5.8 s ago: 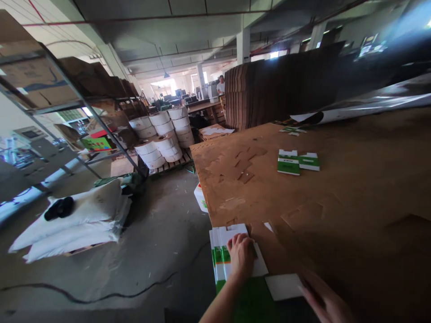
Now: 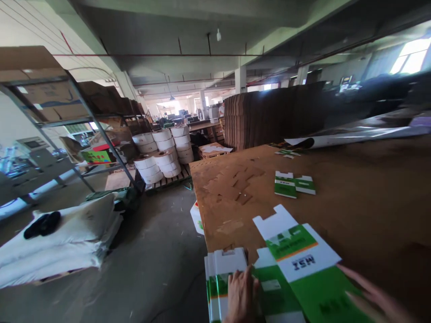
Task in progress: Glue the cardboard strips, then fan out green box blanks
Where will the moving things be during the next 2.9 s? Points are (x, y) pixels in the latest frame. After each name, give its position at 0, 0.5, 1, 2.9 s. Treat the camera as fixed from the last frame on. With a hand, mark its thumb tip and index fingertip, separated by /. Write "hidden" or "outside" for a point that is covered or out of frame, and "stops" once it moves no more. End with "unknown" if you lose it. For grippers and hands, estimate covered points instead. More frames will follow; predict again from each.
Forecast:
green and white box blank: hidden (245, 299) (255, 316) hidden
left hand: (251, 282)/(253, 268) (228, 280)/(226, 264) (247, 273)/(253, 268) (247, 279)/(257, 265)

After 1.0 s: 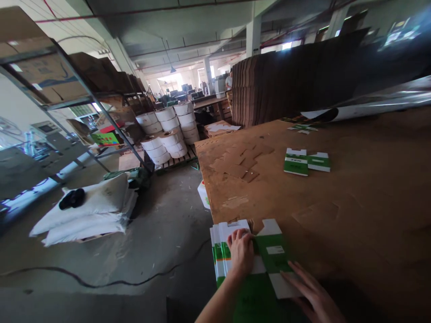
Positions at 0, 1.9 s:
right hand: (293, 289)/(281, 272) (325, 282)/(315, 270)

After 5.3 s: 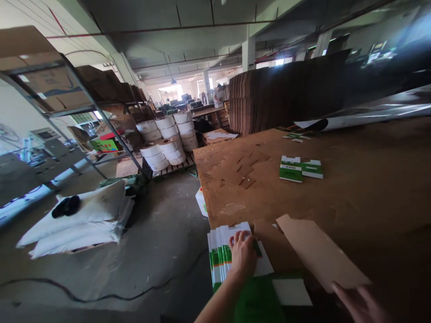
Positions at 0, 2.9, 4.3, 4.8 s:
left hand: (248, 250)/(258, 239) (245, 249)/(256, 237) (258, 254)/(261, 238) (253, 228)/(255, 238)
right hand: (331, 285)/(318, 274) (319, 285)/(307, 267) unknown

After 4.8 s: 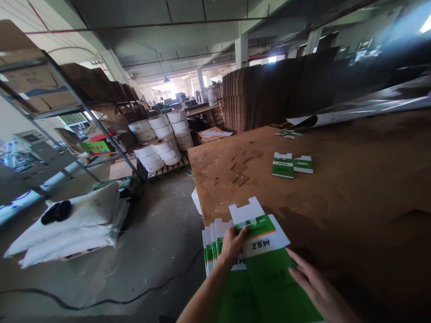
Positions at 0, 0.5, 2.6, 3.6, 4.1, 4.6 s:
green and white box blank: (271, 260) (252, 278) hidden hidden hidden hidden
green and white box blank: hidden hidden hidden (317, 252) (285, 264) (252, 278)
left hand: (246, 227)/(249, 236) (244, 248)/(254, 234) (232, 248)/(238, 227) (255, 246)/(260, 230) (249, 224)/(254, 234) (238, 245)/(247, 229)
right hand: (292, 262)/(284, 249) (323, 278)/(316, 278) unknown

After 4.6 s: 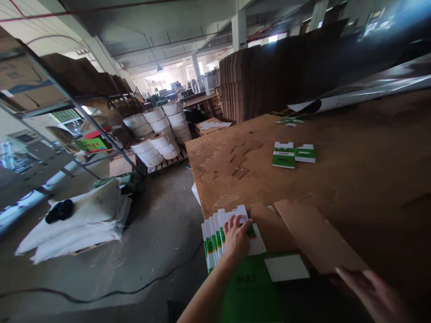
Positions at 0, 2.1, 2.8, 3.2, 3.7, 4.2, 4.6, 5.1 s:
green and white box blank: hidden hidden (317, 232) (304, 234) (264, 255) (263, 258) (262, 258) (264, 255)
left hand: (238, 237)/(247, 221) (228, 235)/(221, 218) (263, 232)/(263, 212) (258, 211)/(252, 199) (262, 216)/(264, 220) (269, 225)/(266, 219) (269, 228)/(266, 217) (264, 213)/(262, 217)

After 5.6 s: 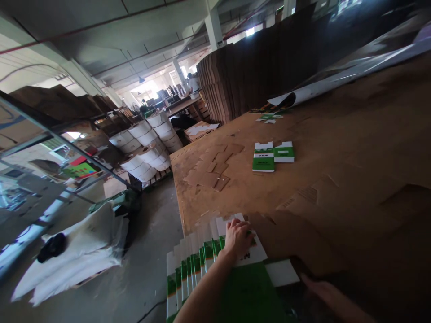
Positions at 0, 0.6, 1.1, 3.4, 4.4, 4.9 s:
green and white box blank: hidden hidden hidden (306, 246) (309, 234) (268, 274)
left hand: (253, 233)/(255, 232) (255, 236)/(254, 231) (254, 237)/(253, 225) (254, 228)/(257, 232) (260, 235)/(259, 231) (259, 225)/(258, 216)
right hand: (295, 268)/(303, 291) (292, 282)/(272, 261) (327, 252)/(313, 233) (313, 266)/(315, 285) (337, 258)/(321, 236) (286, 268)/(282, 274)

